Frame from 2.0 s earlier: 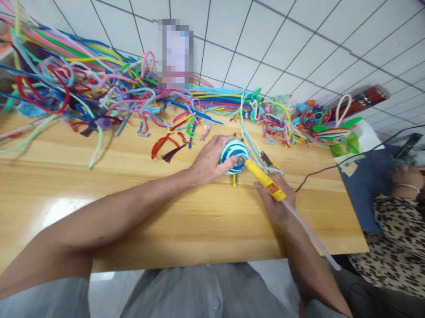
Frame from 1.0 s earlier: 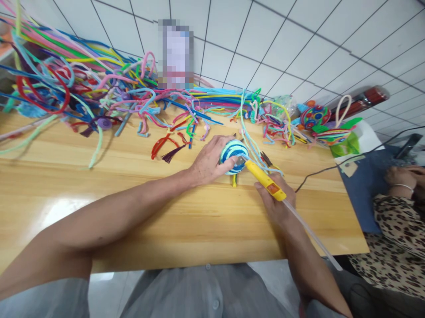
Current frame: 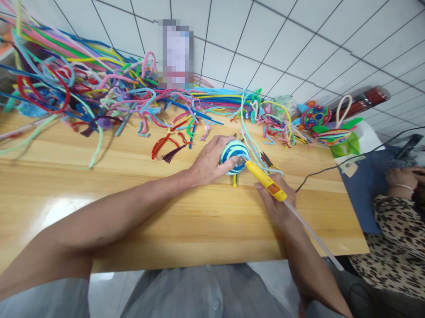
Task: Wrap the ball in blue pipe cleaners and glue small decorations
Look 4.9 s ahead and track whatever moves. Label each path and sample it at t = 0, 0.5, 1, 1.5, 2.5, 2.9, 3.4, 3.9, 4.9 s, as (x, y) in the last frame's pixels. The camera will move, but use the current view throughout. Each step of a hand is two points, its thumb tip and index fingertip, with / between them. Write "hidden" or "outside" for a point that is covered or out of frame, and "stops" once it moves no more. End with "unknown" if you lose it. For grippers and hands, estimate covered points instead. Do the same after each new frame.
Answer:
yellow hot glue gun: (266, 180) (267, 181) (267, 181) (267, 181) (267, 179) (267, 180) (315, 175) (317, 175) (319, 174)
right hand: (258, 184)/(261, 185) (257, 184)/(262, 186) (257, 183)/(262, 186) (258, 183)/(262, 186) (258, 183)/(263, 185) (258, 183)/(263, 187) (295, 181)/(292, 183) unknown

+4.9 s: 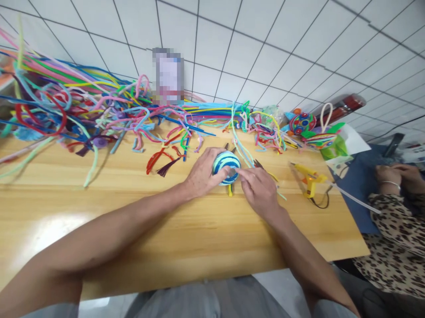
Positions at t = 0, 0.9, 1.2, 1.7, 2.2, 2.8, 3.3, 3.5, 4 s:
right hand: (244, 178)/(234, 169) (241, 178)/(233, 168) (241, 178)/(233, 169) (234, 182)/(230, 170) (229, 182)/(230, 168) stops

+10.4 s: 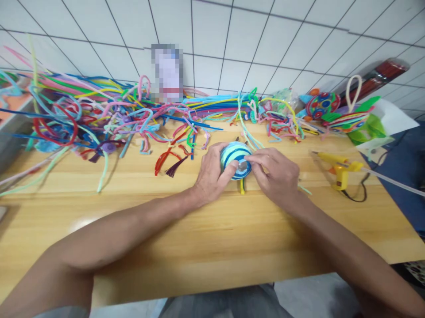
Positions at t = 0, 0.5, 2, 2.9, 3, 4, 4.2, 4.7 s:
left hand: (236, 163)/(231, 146) (236, 163)/(234, 145) (234, 163)/(233, 146) (235, 167)/(237, 157) (231, 161)/(232, 164) (218, 140)/(221, 147) (217, 139)/(223, 142) (235, 160)/(240, 145)
right hand: (253, 162)/(243, 160) (256, 169)/(245, 164) (240, 175)/(243, 162) stops

